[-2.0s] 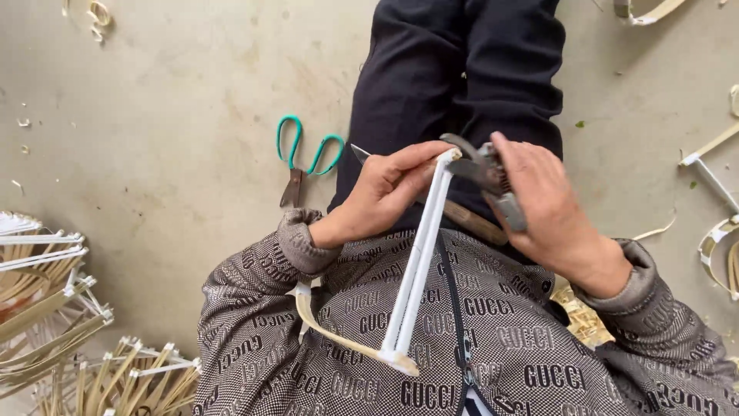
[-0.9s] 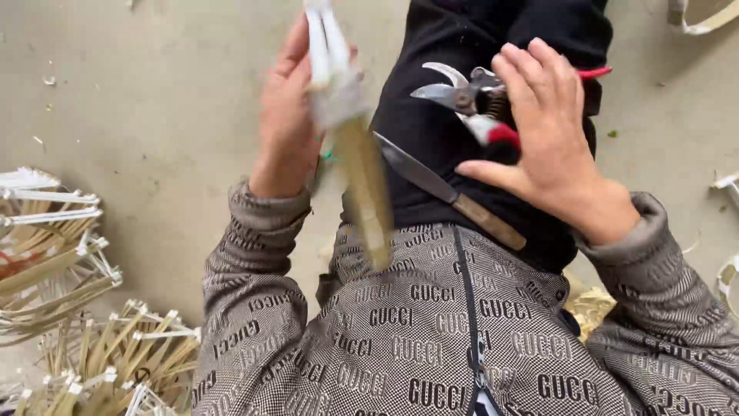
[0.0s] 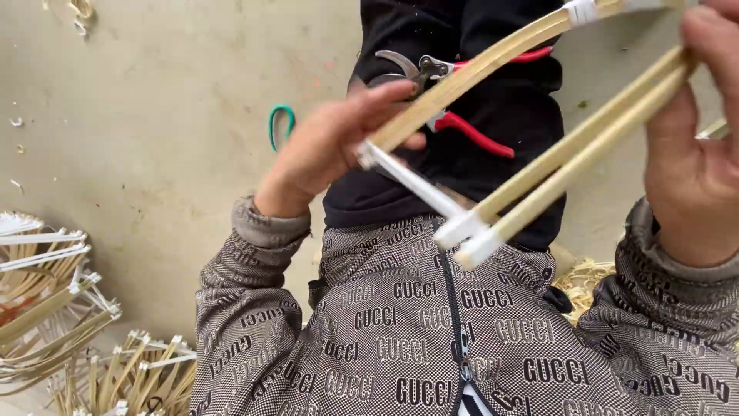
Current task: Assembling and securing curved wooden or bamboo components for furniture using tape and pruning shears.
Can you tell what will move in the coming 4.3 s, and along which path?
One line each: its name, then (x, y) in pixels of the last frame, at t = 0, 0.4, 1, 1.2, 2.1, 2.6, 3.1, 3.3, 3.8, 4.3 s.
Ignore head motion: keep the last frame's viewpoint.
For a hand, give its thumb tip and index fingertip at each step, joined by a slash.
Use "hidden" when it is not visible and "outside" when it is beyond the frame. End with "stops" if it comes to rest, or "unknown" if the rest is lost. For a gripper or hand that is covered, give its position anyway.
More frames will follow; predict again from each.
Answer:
wooden-handled knife: (457, 199) (457, 199) (485, 211) (475, 171) (493, 201) (470, 218) (486, 208) (447, 223) (448, 217) (453, 216)
taped U-shaped bamboo frame: (531, 133) (483, 148) (418, 159) (448, 173) (441, 218) (473, 241) (464, 264) stops
left hand: (350, 81)/(407, 82) (384, 145)/(401, 121) (348, 157)/(369, 135) (356, 165)/(379, 143) (361, 193)/(386, 176) (360, 196)/(387, 181) (350, 212)/(376, 196) (353, 210)/(381, 194) (348, 212)/(376, 196) (348, 211)/(374, 193)
right hand: (649, 84)/(684, 34) (538, 121)/(601, 93) (451, 188)/(435, 160) (457, 159)/(450, 138) (456, 151)/(437, 127) (448, 174)/(443, 133) (471, 169)/(464, 156) (436, 188)/(429, 150) (437, 189)/(426, 151) (437, 188)/(429, 140)

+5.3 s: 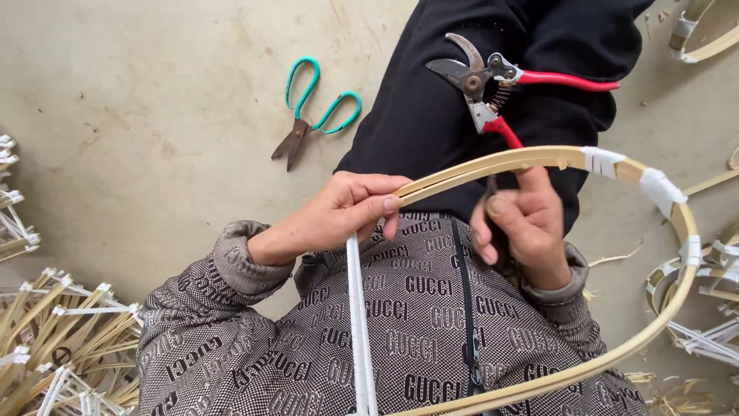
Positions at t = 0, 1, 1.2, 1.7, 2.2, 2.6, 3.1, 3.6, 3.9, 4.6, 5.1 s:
wooden-handled knife: (499, 231) (458, 230) (524, 226) (438, 156) (447, 217) stops
taped U-shaped bamboo frame: (514, 277) (539, 272) (521, 254) (348, 102) (685, 109) outside hidden hidden hidden hidden hidden
taped U-shaped bamboo frame: hidden hidden hidden hidden outside outside outside outside (705, 121) (642, 155) (471, 153)
left hand: (396, 201)/(422, 186) (409, 195)/(436, 180) (405, 192)/(432, 180) (345, 130)/(360, 137) (390, 107)/(419, 112) (402, 100)/(427, 97) (393, 83)/(414, 78) (540, 197)/(599, 137) (531, 226)/(567, 215) (486, 71)/(517, 0) (478, 37)/outside
right hand: (501, 197)/(500, 146) (467, 201)/(466, 153) (516, 168)/(513, 138) (486, 161)/(524, 95) outside outside (663, 40)/(662, 39) (611, 86)/(632, 63) (617, 114)/(639, 82) (570, 259)/(623, 240) (423, 298)/(433, 271)

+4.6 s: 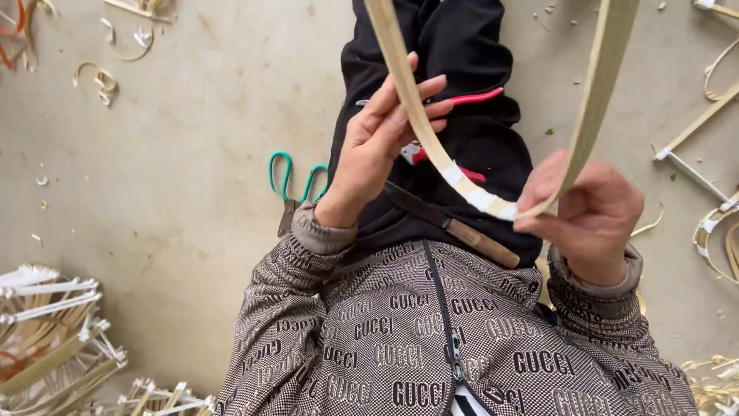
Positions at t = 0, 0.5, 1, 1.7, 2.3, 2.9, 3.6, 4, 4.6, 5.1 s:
red-handled pruning shears: (445, 129) (445, 129) (426, 113) (583, 98) (461, 165) (466, 164) (525, 119) (477, 131) (492, 189) (494, 186)
taped U-shaped bamboo frame: (502, 116) (392, 156) (378, 237) (399, 256) (404, 263) (414, 270) (406, 164) (411, 255) (419, 281) (419, 282)
left hand: (403, 104)/(408, 55) (386, 85)/(389, 34) (401, 144)/(418, 123) (416, 165)/(431, 146) (419, 174)/(432, 148) (419, 178)/(434, 154) (314, 183)/(300, 130) (445, 169)/(452, 135) (438, 186)/(452, 165) (436, 179)/(450, 160)
right hand: (520, 217)/(552, 187) (418, 292)/(417, 263) (452, 144)/(436, 85) (526, 135)/(543, 86) (483, 195)/(466, 134) (467, 171)/(467, 143) (469, 176)/(467, 137) (445, 182)/(447, 156) (505, 192)/(507, 168) (501, 190)/(507, 173)

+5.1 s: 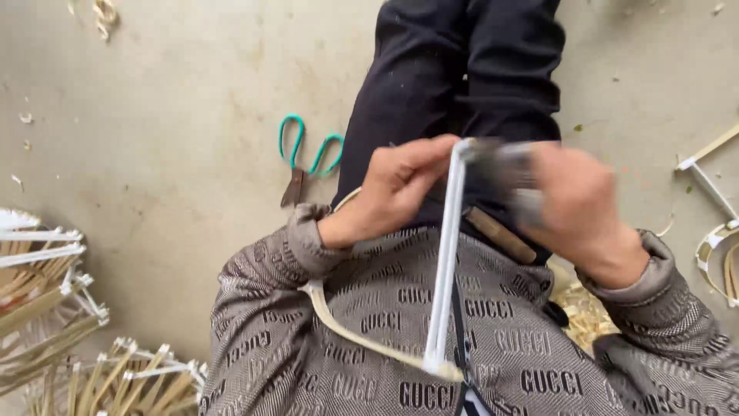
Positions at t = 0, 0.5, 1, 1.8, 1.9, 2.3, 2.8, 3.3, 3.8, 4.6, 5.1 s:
red-handled pruning shears: (508, 173) (566, 150) (488, 172) (485, 103) (471, 77) stops
wooden-handled knife: (476, 217) (476, 217) (476, 217) (476, 217) (476, 217) (476, 217) (476, 217) (483, 199) (489, 180) (511, 207) (509, 217)
taped U-shaped bamboo frame: (416, 272) (414, 253) (394, 271) (314, 165) (332, 148) (477, 110) (516, 134) (417, 161) (431, 163) (461, 208) (467, 209)
left hand: (442, 159)/(460, 139) (433, 152)/(451, 131) (437, 177)/(458, 150) (343, 91)/(356, 53) (334, 77)/(343, 39) (385, 118)/(383, 34) (484, 112)/(507, 32) (409, 116)/(420, 92) (385, 150)/(403, 137) (400, 165)/(416, 154) (401, 164)/(418, 152)
right hand: (511, 177)/(519, 159) (515, 160)/(525, 128) (482, 186)/(491, 119) (458, 141)/(497, 61) (454, 171)/(474, 84) (532, 131)/(528, 110) (513, 148)/(501, 137) (425, 197)/(423, 170) (464, 173)/(457, 143) (464, 156)/(451, 121) (456, 169)/(438, 139)

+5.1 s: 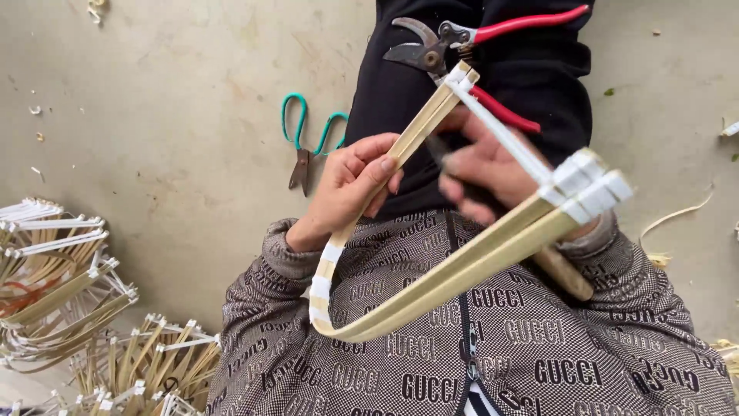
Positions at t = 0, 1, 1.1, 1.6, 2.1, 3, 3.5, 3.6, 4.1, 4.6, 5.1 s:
wooden-handled knife: (508, 220) (493, 227) (497, 214) (474, 226) (494, 213) (491, 215) (498, 221) (514, 216) (457, 227) (418, 184) (472, 228)
taped U-shaped bamboo frame: (468, 202) (459, 203) (463, 207) (470, 209) (469, 210) (463, 211) (447, 202) (458, 208) (523, 192) (377, 97) hidden
left hand: (392, 159)/(412, 141) (396, 164)/(415, 150) (393, 164)/(414, 150) (394, 168)/(412, 154) (392, 168)/(410, 153) (392, 170)/(409, 153) (393, 169)/(411, 155) (393, 171)/(411, 158) (396, 183)/(412, 161) (323, 140)/(337, 118) (371, 84)/(358, 2)
right hand: (451, 162)/(433, 127) (438, 177)/(417, 141) (450, 167)/(430, 139) (431, 182)/(416, 150) (451, 163)/(432, 142) (447, 164)/(427, 148) (464, 160)/(445, 140) (469, 147)/(446, 132) (424, 185)/(419, 154) (405, 186)/(402, 141) outside

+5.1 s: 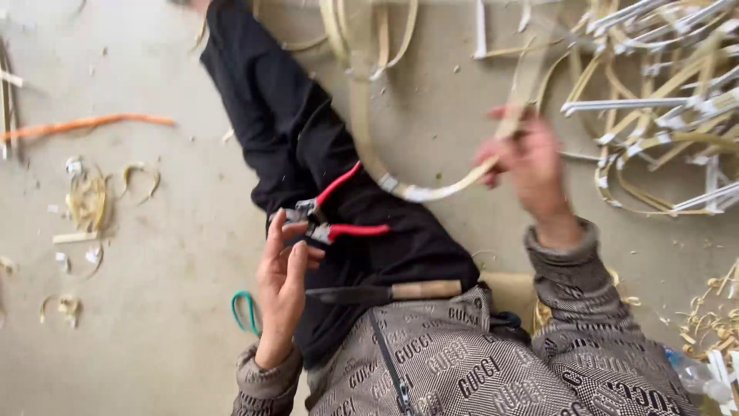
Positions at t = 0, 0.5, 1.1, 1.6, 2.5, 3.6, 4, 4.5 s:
red-handled pruning shears: (321, 217) (321, 217) (321, 217) (321, 217) (328, 231) (441, 184) (400, 202) (351, 210)
taped U-shaped bamboo frame: (372, 35) (372, 35) (385, 12) (232, 258) (304, 289) (336, 344) (321, 327) (366, 310)
left hand: (299, 247)/(280, 213) (304, 248)/(292, 216) (281, 239)/(278, 216) (187, 235)/(190, 218) (307, 264)/(314, 250) (349, 247)/(355, 227) (307, 244)/(305, 221) (324, 282)/(321, 245)
right hand: (502, 141)/(499, 117) (406, 93)/(409, 69) (400, 101)/(401, 96) (345, 333)/(323, 319) (341, 233)/(314, 203) (402, 203)/(384, 182) (399, 218)/(388, 182) (359, 238)/(351, 208)

